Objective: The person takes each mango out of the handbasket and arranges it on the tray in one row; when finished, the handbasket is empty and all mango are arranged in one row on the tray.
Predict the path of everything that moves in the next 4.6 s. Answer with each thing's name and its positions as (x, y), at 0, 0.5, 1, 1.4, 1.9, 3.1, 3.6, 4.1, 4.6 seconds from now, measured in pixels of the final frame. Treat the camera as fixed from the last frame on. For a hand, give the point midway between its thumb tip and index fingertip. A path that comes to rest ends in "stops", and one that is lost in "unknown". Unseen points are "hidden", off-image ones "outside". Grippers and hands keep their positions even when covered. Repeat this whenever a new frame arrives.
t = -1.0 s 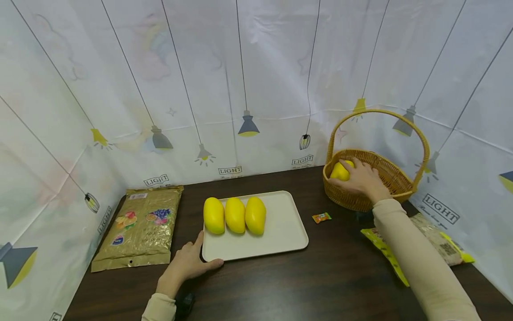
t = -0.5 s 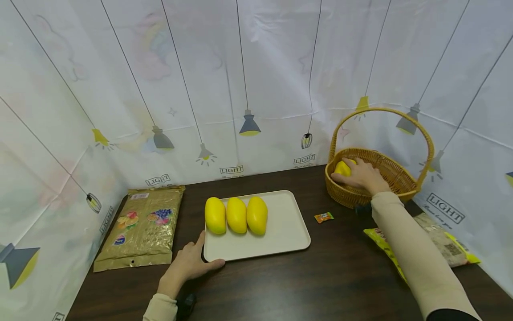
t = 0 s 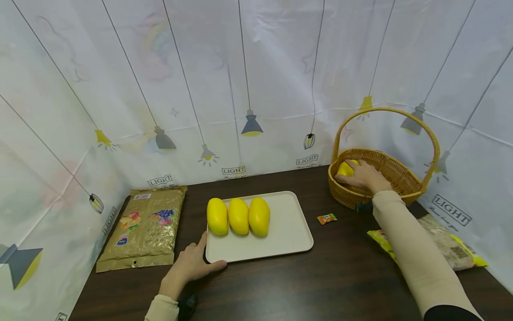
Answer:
yellow mango: (348, 170) (347, 171) (347, 171) (348, 173) (350, 175) (348, 168) (320, 184) (295, 208) (283, 212)
right hand: (347, 168) (347, 170) (346, 173) (349, 174) (351, 175) (350, 172) (324, 189) (301, 213) (289, 217)

